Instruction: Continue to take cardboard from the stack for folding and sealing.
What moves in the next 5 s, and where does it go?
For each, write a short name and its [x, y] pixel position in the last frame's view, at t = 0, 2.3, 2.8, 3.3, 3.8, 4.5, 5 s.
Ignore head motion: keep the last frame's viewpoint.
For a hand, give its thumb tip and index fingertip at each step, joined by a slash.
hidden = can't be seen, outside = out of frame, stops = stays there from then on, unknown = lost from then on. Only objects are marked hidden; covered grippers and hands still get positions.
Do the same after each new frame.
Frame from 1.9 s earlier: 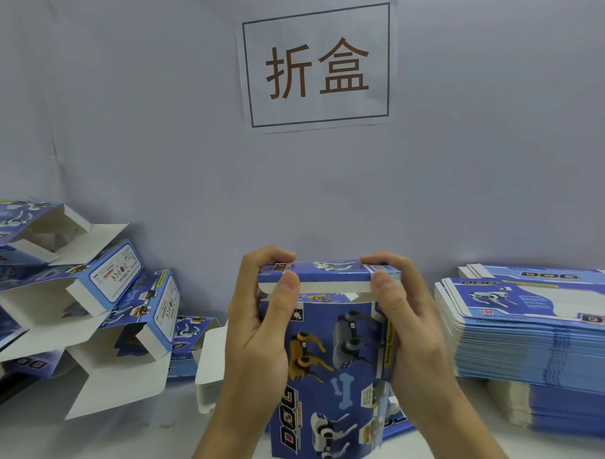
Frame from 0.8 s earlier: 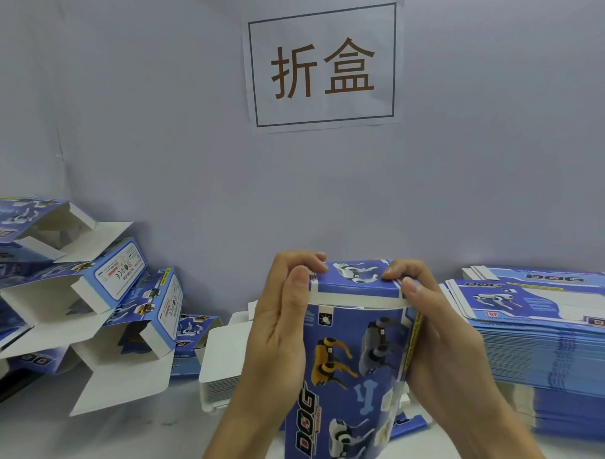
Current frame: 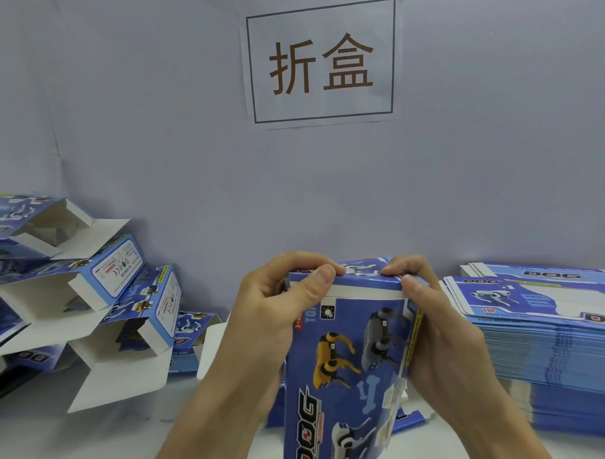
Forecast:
blue robot dog toy box: [348, 360] [365, 358] [364, 359] [359, 355] [332, 342] [398, 255] [346, 335]
left hand: [350, 280]/[339, 275] [327, 280]/[351, 275] [330, 288]/[337, 284] [332, 272]/[336, 277] [317, 271]/[298, 247] [354, 294]/[319, 273] [329, 289]/[280, 225]
right hand: [386, 279]/[377, 276] [398, 286]/[394, 263] [377, 290]/[390, 275] [411, 281]/[387, 283] [379, 275]/[375, 240] [423, 249]/[477, 231] [362, 305]/[383, 235]

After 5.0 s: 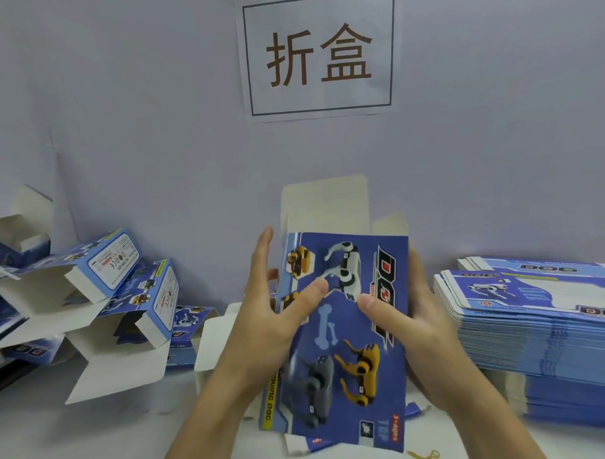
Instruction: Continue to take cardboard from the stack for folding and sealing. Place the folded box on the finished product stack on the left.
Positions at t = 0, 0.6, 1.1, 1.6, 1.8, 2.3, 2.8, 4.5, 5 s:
blue robot dog toy box: [342, 326] [343, 335] [343, 354] [347, 350] [349, 337] [345, 349] [352, 347] hidden hidden
blue robot dog toy box: [216, 339] [216, 339] [216, 339] [216, 339] [216, 339] [216, 339] [216, 339] [319, 291] [340, 287]
left hand: [325, 281]/[276, 218] [322, 266]/[294, 240] [283, 271]/[291, 283] [265, 249]/[300, 264] [320, 279]/[306, 261] [357, 336]/[331, 280] [347, 314]/[334, 274] [294, 306]/[297, 308] [290, 259]/[245, 236]
right hand: [359, 297]/[380, 227] [350, 292]/[383, 219] [371, 266]/[369, 287] [419, 262]/[383, 267] [382, 272]/[381, 266] [386, 285]/[357, 251] [387, 289]/[374, 252] [358, 303]/[345, 320] [400, 296]/[389, 271]

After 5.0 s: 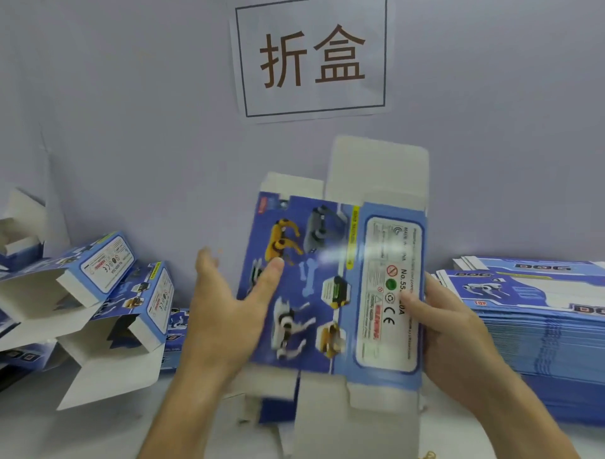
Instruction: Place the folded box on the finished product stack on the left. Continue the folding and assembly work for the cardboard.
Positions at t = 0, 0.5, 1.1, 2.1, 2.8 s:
blue robot dog toy box: [333, 289] [330, 305] [328, 342] [333, 354] [333, 354]
left hand: [282, 261]/[238, 238] [302, 271]/[304, 256] [305, 263]/[282, 222] [302, 283]/[304, 271] [307, 275]/[313, 265]
right hand: [393, 297]/[383, 272] [396, 287]/[375, 272] [342, 289]/[363, 221] [366, 282]/[354, 273] [380, 276]/[361, 257]

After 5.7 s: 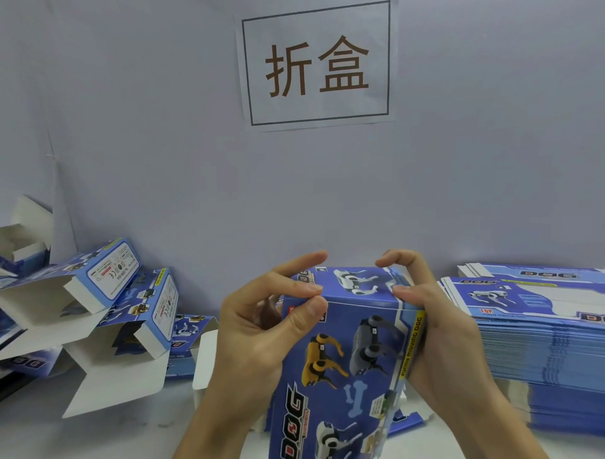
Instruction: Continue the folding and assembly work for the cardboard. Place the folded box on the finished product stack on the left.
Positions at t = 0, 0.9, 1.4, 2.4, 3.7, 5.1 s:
blue robot dog toy box: [348, 362] [353, 259] [335, 349] [338, 374] [234, 211] [29, 233]
blue robot dog toy box: [205, 358] [205, 358] [205, 358] [205, 358] [205, 358] [359, 295]
left hand: [323, 292]/[319, 287] [299, 275]/[281, 282] [316, 286]/[282, 230] [284, 299]/[271, 244] [238, 270]/[223, 251] [297, 281]/[302, 272]
right hand: [381, 291]/[379, 265] [373, 272]/[352, 272] [353, 327]/[366, 260] [376, 297]/[364, 245] [468, 268]/[419, 261] [428, 286]/[398, 268]

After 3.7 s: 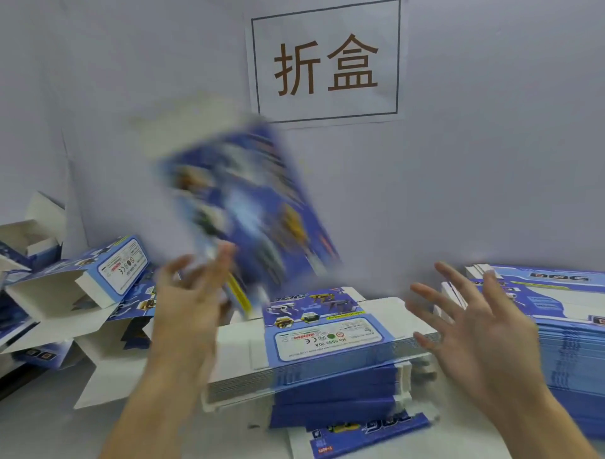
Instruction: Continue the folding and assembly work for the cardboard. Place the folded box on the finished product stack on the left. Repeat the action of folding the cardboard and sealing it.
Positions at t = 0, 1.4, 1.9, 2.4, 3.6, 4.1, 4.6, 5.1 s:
blue robot dog toy box: [244, 208] [42, 229] stops
blue robot dog toy box: [320, 329] [367, 292] [361, 316] [342, 340] [350, 358] [350, 359] [359, 361] [360, 361]
left hand: [247, 267]/[231, 248] [305, 279]/[310, 270] [342, 295]/[335, 277] [325, 279]/[282, 224] [321, 299]/[319, 264] [315, 283]/[323, 262] [297, 264]/[321, 261] [318, 267]/[324, 271]
right hand: [477, 269]/[427, 261] [437, 286]/[406, 267] [430, 257]/[370, 252] [360, 298]/[394, 234] [385, 298]/[379, 259] [412, 275]/[378, 260] [395, 264]/[384, 272] [400, 276]/[390, 277]

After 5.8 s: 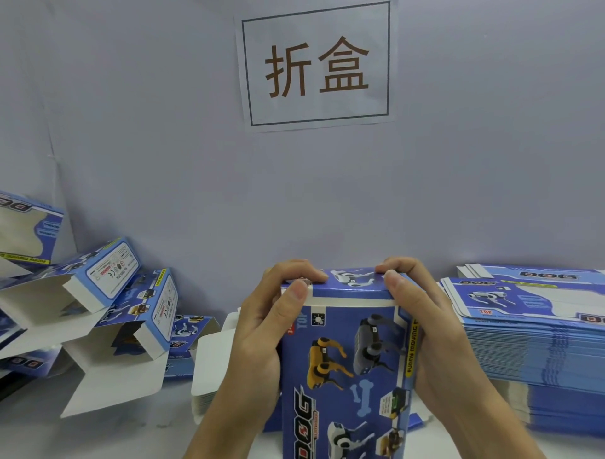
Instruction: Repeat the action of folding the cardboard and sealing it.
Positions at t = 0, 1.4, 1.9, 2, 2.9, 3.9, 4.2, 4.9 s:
blue robot dog toy box: [348, 364] [339, 368] [240, 275] [235, 278] [322, 354] [339, 384] [340, 397] [339, 392]
left hand: [305, 279]/[314, 277] [299, 281]/[306, 279] [147, 259]/[144, 271] [148, 274]/[140, 299] [312, 297]/[271, 234] [262, 274]/[292, 278] [288, 301]/[284, 262] [322, 307]/[317, 285]
right hand: [384, 281]/[377, 278] [379, 290]/[371, 284] [361, 272]/[361, 281] [327, 287]/[320, 333] [351, 327]/[362, 248] [404, 278]/[367, 279] [369, 312]/[356, 280] [369, 311]/[358, 296]

